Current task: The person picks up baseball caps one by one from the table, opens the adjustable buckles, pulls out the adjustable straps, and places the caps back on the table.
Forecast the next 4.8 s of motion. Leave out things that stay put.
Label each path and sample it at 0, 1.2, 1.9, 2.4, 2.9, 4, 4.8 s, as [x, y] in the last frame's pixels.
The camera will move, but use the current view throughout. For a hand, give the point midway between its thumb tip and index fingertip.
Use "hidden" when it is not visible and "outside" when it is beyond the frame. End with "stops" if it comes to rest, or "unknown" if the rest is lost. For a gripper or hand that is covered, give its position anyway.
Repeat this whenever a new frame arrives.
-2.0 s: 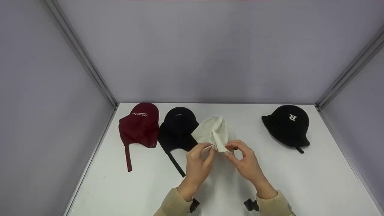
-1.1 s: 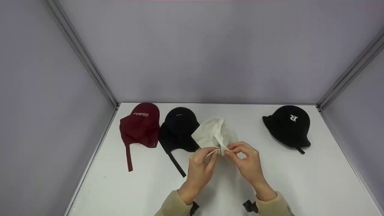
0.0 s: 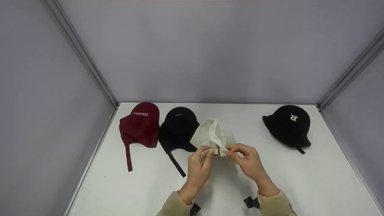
right hand: [227, 155] [235, 150] [233, 149] [233, 148] [235, 148] [230, 148] [224, 145]

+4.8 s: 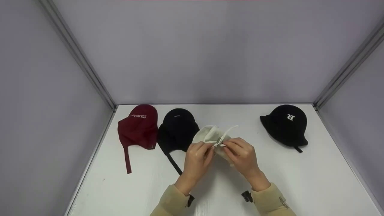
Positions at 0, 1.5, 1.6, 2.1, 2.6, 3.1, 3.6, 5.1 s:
cream baseball cap: [213, 142] [213, 140] [213, 140] [213, 141] [215, 139] [215, 141] [215, 145] [223, 151]
left hand: [213, 147] [212, 149] [212, 149] [209, 153] [208, 156] [209, 169] [195, 150] [197, 143]
right hand: [222, 145] [226, 143] [228, 142] [230, 141] [233, 139] [231, 138] [231, 141] [235, 171]

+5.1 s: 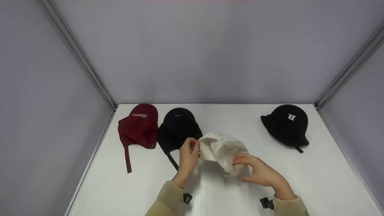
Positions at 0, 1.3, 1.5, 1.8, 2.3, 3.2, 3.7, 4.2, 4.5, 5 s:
cream baseball cap: [223, 151] [225, 145] [224, 142] [223, 138] [220, 131] stops
left hand: [198, 143] [200, 140] [202, 141] [203, 140] [209, 140] [217, 147] [228, 150] [238, 151] [240, 150] [243, 150]
right hand: [236, 171] [245, 137] [244, 136] [241, 135] [232, 132] [241, 138] [256, 140] [273, 136] [281, 133] [289, 131]

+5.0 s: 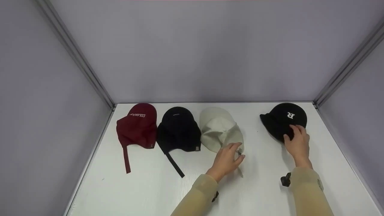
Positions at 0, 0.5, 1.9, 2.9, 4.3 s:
black cap with white R logo: [286, 124] [285, 123] [263, 146] [260, 154] [238, 152]
left hand: [242, 149] [243, 149] [250, 146] [245, 143] [224, 137]
right hand: [288, 130] [287, 131] [269, 147] [266, 139] [247, 145]

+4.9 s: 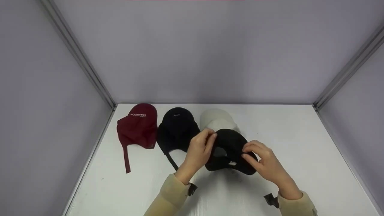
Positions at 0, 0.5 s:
right hand: [242, 156] [239, 148]

